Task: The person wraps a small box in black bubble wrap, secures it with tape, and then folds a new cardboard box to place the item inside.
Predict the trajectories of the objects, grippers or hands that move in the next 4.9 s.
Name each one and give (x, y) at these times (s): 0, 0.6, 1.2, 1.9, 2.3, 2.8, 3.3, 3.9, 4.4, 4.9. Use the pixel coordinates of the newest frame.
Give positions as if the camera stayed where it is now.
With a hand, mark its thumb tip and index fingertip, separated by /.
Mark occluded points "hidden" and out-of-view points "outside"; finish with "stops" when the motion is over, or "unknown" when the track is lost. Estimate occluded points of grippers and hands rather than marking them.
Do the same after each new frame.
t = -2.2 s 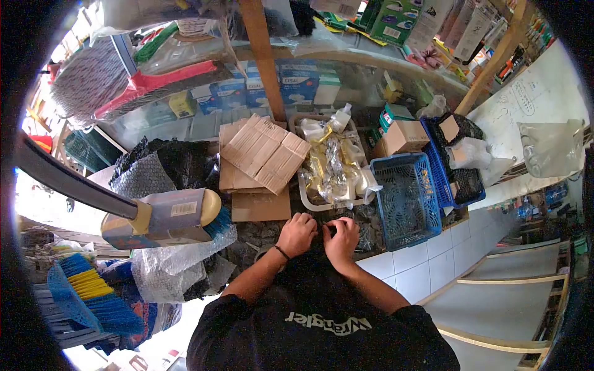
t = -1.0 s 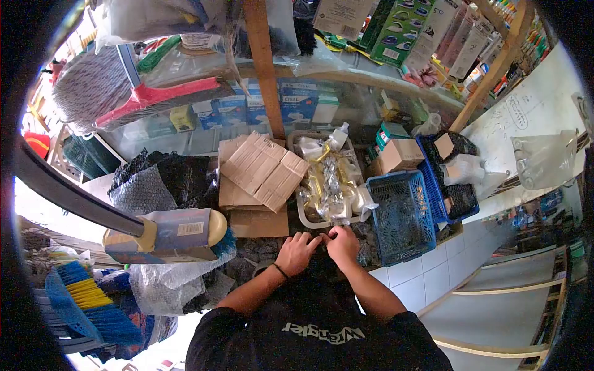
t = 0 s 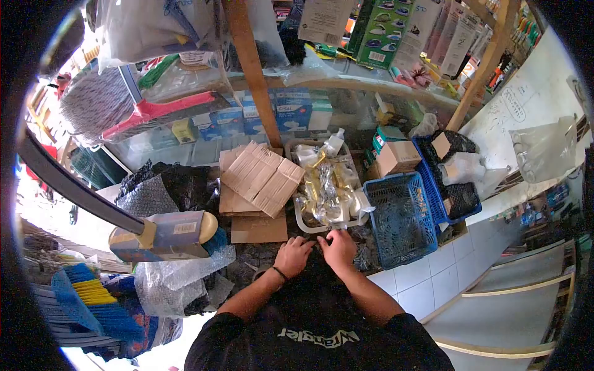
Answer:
small box wrapped in black bubble wrap: (316, 261) (337, 250) (349, 260) (384, 244) (392, 238) (379, 257) (351, 260) (367, 256) (419, 231) (462, 215)
left hand: (312, 254)/(311, 242) (332, 270)/(323, 237) (341, 281)/(332, 247) (387, 268)/(381, 245) (398, 260)/(393, 237) (380, 266)/(362, 239) (352, 268)/(341, 232) (369, 255)/(359, 229) (433, 226)/(412, 203) (478, 213)/(459, 193)
right hand: (320, 238)/(330, 238) (381, 273)/(381, 274) (366, 271)/(378, 245) (382, 251)/(404, 232) (394, 244)/(412, 222) (395, 254)/(405, 221) (369, 254)/(378, 226) (393, 255)/(401, 233) (446, 240)/(446, 217) (474, 222)/(474, 212)

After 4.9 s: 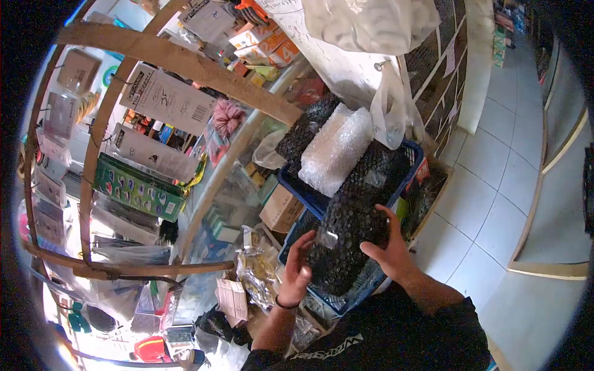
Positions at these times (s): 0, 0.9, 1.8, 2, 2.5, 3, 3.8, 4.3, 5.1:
small box wrapped in black bubble wrap: (347, 241) (363, 171) (366, 168) (361, 170) stops
left hand: (308, 272)/(307, 233) (357, 203)/(333, 171) (362, 206)/(336, 163) (352, 240)/(316, 200) (326, 309)/(317, 299) (323, 345)/(324, 344) outside (343, 368)/(347, 369) (340, 353)/(342, 354)
right hand: (358, 249)/(378, 206) (388, 185)/(408, 156) (384, 189)/(399, 160) (384, 187)/(397, 160) (392, 188)/(406, 164) (302, 352)/(301, 346) (354, 338)/(358, 333) (356, 327)/(360, 322) (390, 302)/(389, 298)

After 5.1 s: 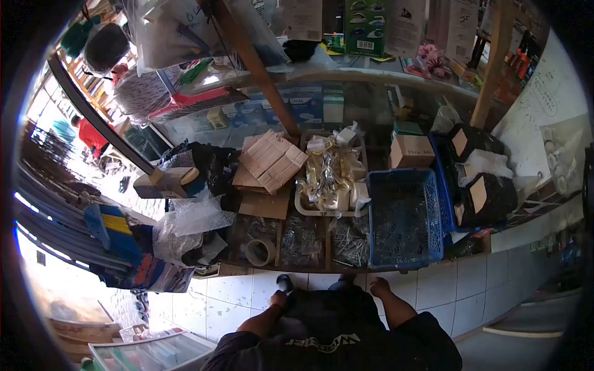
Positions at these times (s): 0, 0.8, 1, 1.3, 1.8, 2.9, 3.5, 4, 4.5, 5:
flattened brown cardboard box: (273, 161) (273, 161) (273, 161) (273, 161) (273, 161) (273, 161) (273, 160) (272, 160) (265, 182) (288, 214)
left hand: (285, 295)/(283, 297) (252, 293)/(250, 293) (252, 288)/(252, 288) (258, 276)/(261, 275) (257, 273)/(259, 274) (242, 275)/(247, 277) (239, 279)/(245, 281) (235, 277)/(241, 280) (233, 260)/(239, 264) (262, 226)/(274, 223)
right hand: (369, 290)/(370, 287) (314, 301)/(316, 301) (309, 304)/(312, 303) (312, 300)/(316, 300) (290, 272)/(291, 270) (276, 222)/(278, 229) (276, 187)/(276, 195) (273, 184)/(274, 189) (280, 205)/(281, 209) (298, 257)/(296, 245)

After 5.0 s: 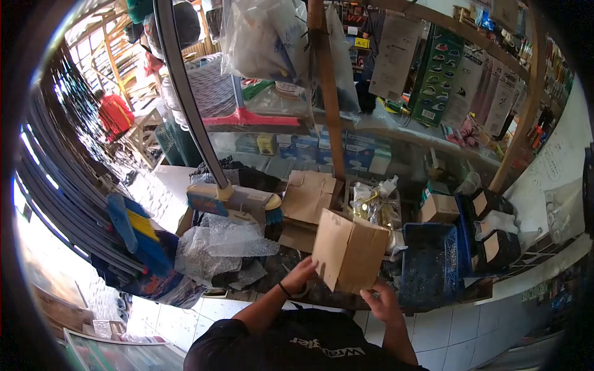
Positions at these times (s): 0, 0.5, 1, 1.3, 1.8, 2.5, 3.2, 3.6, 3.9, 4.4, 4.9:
flattened brown cardboard box: (349, 252) (347, 245) (337, 276) (341, 280) (348, 281) (358, 280) (370, 280) (374, 287) (369, 286) (366, 282) (380, 279)
strip of clear tape: hidden hidden hidden hidden hidden (374, 281) (386, 279) (390, 267) (394, 276) hidden hidden
left hand: (316, 260)/(323, 259) (323, 264)/(322, 247) (325, 264)/(317, 255) (316, 269)/(311, 268) (324, 270)/(331, 273) (327, 274)/(334, 269) (340, 279)/(346, 276) (354, 287)/(357, 283) (354, 281)/(356, 279) (348, 273)/(347, 272) (363, 269)/(360, 267)
right hand: (363, 291)/(359, 281) (355, 280)/(352, 275) (360, 281)/(364, 278) (364, 279)/(367, 276) (373, 275)/(379, 267) (380, 289)/(378, 278) (384, 288)/(403, 274) (387, 288)/(394, 285) (390, 290)/(392, 290) (413, 296)/(416, 294) (454, 303)/(453, 307)

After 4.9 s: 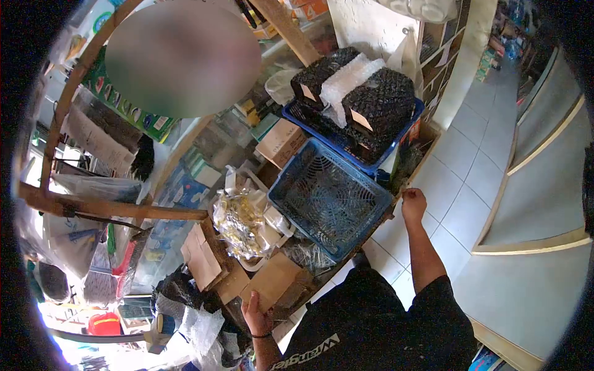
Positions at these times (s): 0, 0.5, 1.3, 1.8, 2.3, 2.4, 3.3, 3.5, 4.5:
flattened brown cardboard box: (276, 282) (281, 278) (259, 295) (242, 304) (241, 306) (241, 307) (246, 303) (259, 296) (282, 279)
strip of clear tape: hidden hidden hidden hidden hidden hidden (244, 298) (278, 279) hidden
left hand: (251, 292)/(253, 289) (258, 288)/(260, 283) (240, 298)/(254, 296) (232, 304)/(246, 300) (230, 306)/(245, 299) (228, 305)/(243, 298) (226, 302)/(240, 296) (232, 300)/(246, 295) (247, 286)/(259, 281)
right hand: (402, 190)/(407, 192) (402, 189)/(407, 196) (267, 298)/(267, 291) (249, 317)/(246, 309) (242, 315)/(235, 303) (240, 316)/(234, 303) (246, 299)/(247, 297) (280, 281)/(282, 279) (402, 199)/(403, 189)

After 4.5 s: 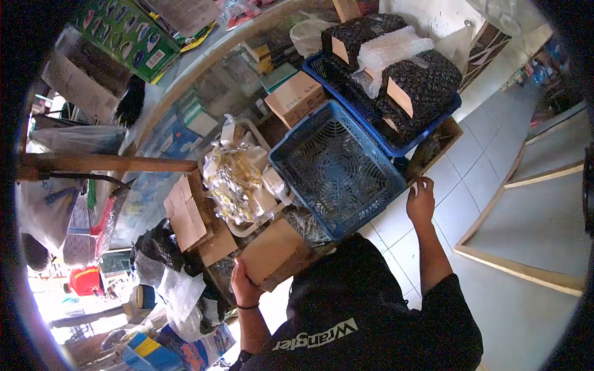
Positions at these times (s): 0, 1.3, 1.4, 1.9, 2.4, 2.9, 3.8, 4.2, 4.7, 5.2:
flattened brown cardboard box: (275, 253) (235, 275) (239, 279) (238, 278) (236, 275) (237, 279) (230, 275) (229, 272) (230, 275) (267, 264)
left hand: (235, 258)/(249, 252) (225, 315)/(237, 291) (220, 295)/(230, 277) (220, 285)/(232, 273) (219, 282)/(232, 269) (218, 281)/(229, 270) (217, 278)/(227, 268) (221, 275)/(231, 265) (216, 270)/(228, 264) (227, 270)/(239, 262)
right hand: (414, 189)/(417, 179) (271, 275)/(263, 265) (270, 279)/(261, 271) (256, 281)/(252, 268) (248, 276)/(246, 263) (248, 277)/(243, 262) (238, 273)/(237, 256) (238, 270)/(237, 264) (235, 282)/(234, 281) (372, 212)/(375, 211)

